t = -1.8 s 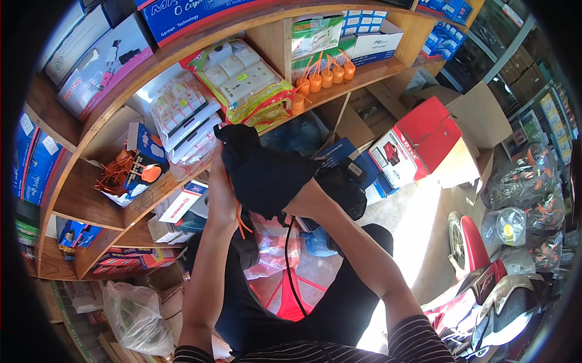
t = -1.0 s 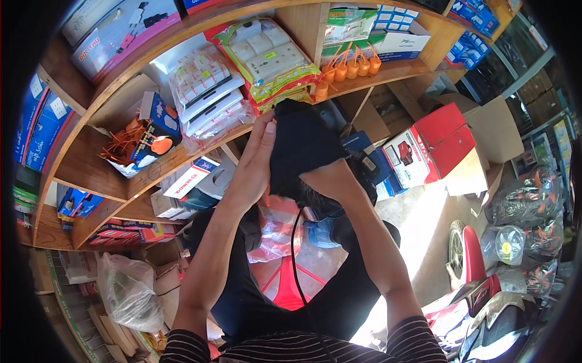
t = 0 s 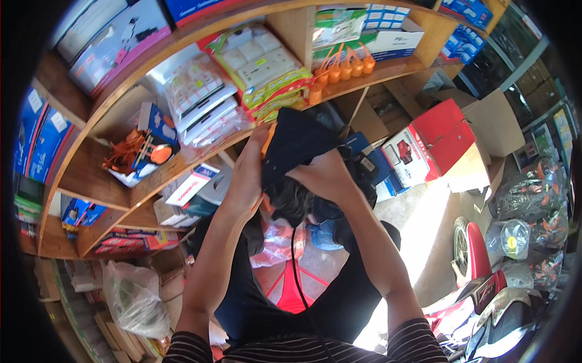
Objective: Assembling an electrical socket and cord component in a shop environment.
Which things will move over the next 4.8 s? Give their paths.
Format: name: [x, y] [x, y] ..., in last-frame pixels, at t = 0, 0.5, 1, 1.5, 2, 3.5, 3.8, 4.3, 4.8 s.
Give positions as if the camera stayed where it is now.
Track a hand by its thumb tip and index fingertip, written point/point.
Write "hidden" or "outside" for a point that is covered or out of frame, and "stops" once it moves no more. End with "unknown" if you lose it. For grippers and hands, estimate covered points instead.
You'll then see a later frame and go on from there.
dark navy cloth: [298, 145] [299, 142] [294, 146] [292, 145] [285, 146] [290, 138] [302, 138] [301, 135] [309, 134]
orange lamp socket with wires: [269, 139] [271, 138] [276, 140] [275, 137] [264, 134] [254, 126] [260, 128] [276, 128] [288, 127]
left hand: [259, 132]/[275, 124] [261, 131]/[274, 134] [267, 127]/[294, 134] [264, 129]/[289, 135] [255, 129]/[286, 128] [250, 127]/[271, 144] [258, 124]/[271, 143] [282, 139]/[273, 130] [290, 146]/[283, 122]
right hand: [284, 165]/[283, 149] [285, 150]/[288, 138] [294, 140]/[297, 136] [291, 145]/[296, 144] [276, 163]/[275, 140] [285, 158]/[278, 146] [294, 149]/[289, 136] [288, 150]/[283, 133] [294, 146]/[294, 135]

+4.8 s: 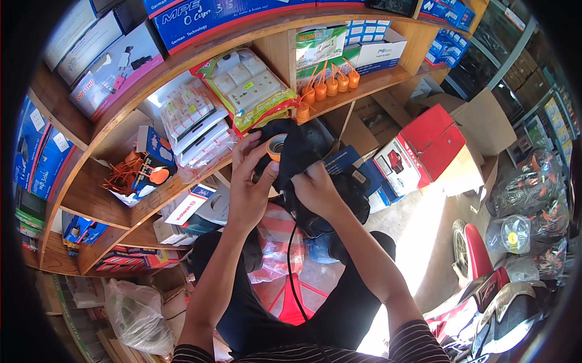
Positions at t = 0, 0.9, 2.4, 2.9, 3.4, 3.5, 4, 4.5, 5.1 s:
dark navy cloth: [296, 152] [302, 157] [286, 179] [296, 174] [283, 190] [294, 178] [286, 183] [298, 165] [292, 173]
orange lamp socket with wires: [276, 147] [279, 139] [254, 155] [219, 149] [249, 161] [225, 150] [264, 171] [280, 150] [271, 158]
left hand: [279, 165]/[271, 143] [277, 164]/[273, 151] [252, 154]/[267, 145] [199, 151]/[221, 134] [237, 164]/[258, 152] [211, 152]/[238, 145] [248, 157]/[267, 152] [272, 167]/[266, 150] [249, 154]/[259, 155]
right hand: [283, 165]/[282, 154] [287, 162]/[286, 160] [274, 185]/[267, 168] [288, 190]/[280, 176] [283, 192]/[272, 180] [290, 179]/[280, 166] [263, 190]/[265, 155] [286, 166]/[284, 157] [280, 171]/[277, 158]

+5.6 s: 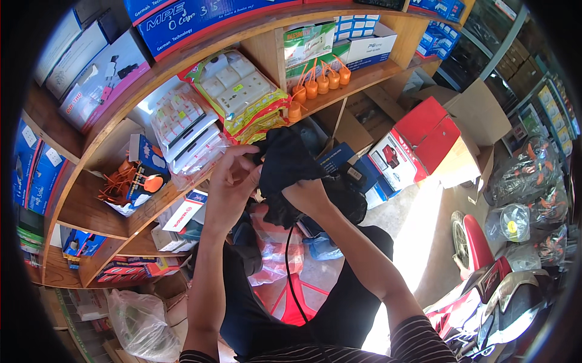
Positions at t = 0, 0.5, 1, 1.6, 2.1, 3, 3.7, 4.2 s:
dark navy cloth: [285, 168] [284, 173] [294, 169] [303, 159] [294, 157] [297, 150] [293, 153] [288, 155]
orange lamp socket with wires: [270, 153] [276, 145] [283, 137] [295, 127] [284, 130] [273, 134] [263, 135] [253, 138]
left hand: [262, 168]/[257, 156] [266, 180]/[267, 168] [289, 152]/[276, 123] unknown
right hand: [272, 171]/[268, 166] [272, 173]/[267, 166] [288, 152]/[286, 143] [307, 130]/[300, 129] [299, 133]/[293, 135] [288, 153]/[284, 137] [278, 156]/[277, 143] [273, 168]/[272, 158]

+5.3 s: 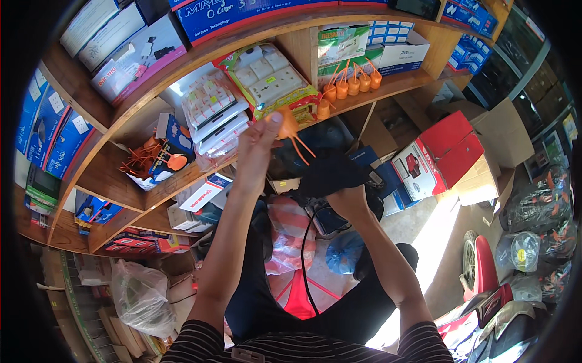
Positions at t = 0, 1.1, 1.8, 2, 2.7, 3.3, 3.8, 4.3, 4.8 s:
dark navy cloth: [332, 173] [308, 156] [346, 144] [346, 143] [324, 158] [303, 165] [304, 173] [331, 157] [326, 178]
orange lamp socket with wires: [283, 123] [269, 138] [316, 158] [308, 159] [286, 144] [266, 135] [257, 134] [283, 150] [293, 174]
left hand: [281, 118]/[290, 124] [265, 134]/[273, 123] [323, 167]/[320, 146] [318, 171]/[317, 151] [298, 155]/[293, 139] [262, 132]/[272, 124] [242, 123]/[264, 122] [292, 167]/[287, 141] [302, 180]/[301, 179]
right hand: [322, 176]/[317, 170] [296, 168]/[290, 157] [339, 152]/[332, 139] [341, 155]/[337, 138] [319, 164]/[316, 146] [285, 169]/[292, 138] [296, 163]/[292, 147] [321, 147]/[325, 142] [310, 177]/[313, 160]

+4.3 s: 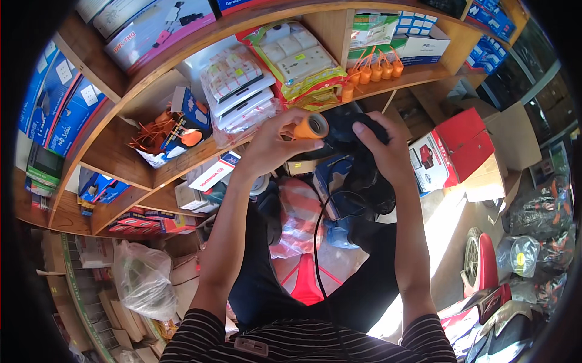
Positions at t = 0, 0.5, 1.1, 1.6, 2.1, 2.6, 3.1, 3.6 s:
dark navy cloth: [359, 139] [355, 159] [340, 148] [338, 146] [343, 164] [315, 140] [340, 149] [337, 139]
orange lamp socket with wires: [310, 128] [320, 153] [304, 141] [303, 141] [311, 140] [292, 133] [315, 138] [304, 130]
left hand: [318, 146]/[314, 120] [331, 160]/[327, 159] [315, 146]/[319, 146] [306, 137]/[314, 134] [328, 145]/[331, 133] [296, 116]/[300, 116] [326, 134]/[323, 129] [329, 136]/[320, 124]
right hand: [352, 128]/[353, 123] [340, 157]/[342, 140] [330, 163]/[333, 130] [333, 154]/[330, 132] [331, 145]/[331, 143] [315, 160]/[321, 116] [338, 141]/[338, 134] [340, 132]/[346, 110]

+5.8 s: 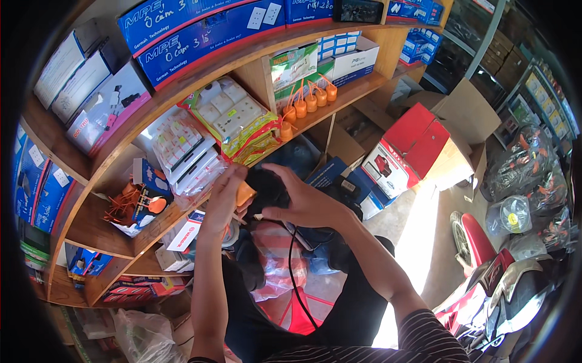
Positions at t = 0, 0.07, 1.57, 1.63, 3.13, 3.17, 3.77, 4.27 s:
dark navy cloth: [267, 190] [265, 188] [367, 134] [369, 134] [353, 141] [354, 135] [319, 175] [339, 163]
orange lamp socket with wires: [243, 193] [239, 191] [319, 118] [315, 116] [297, 123] stops
left hand: [246, 171]/[251, 178] [236, 166]/[244, 173] [325, 132]/[328, 111] [317, 125]/[324, 107] [260, 193]/[259, 181] [231, 214]/[229, 204] [235, 339]/[239, 341] [240, 350]/[244, 351]
right hand: [268, 196]/[270, 179] [269, 200]/[266, 167] [383, 132]/[365, 138] [388, 129]/[370, 131] [373, 131]/[370, 127] [375, 129]/[370, 128] [330, 160]/[327, 144] [349, 139]/[351, 140]

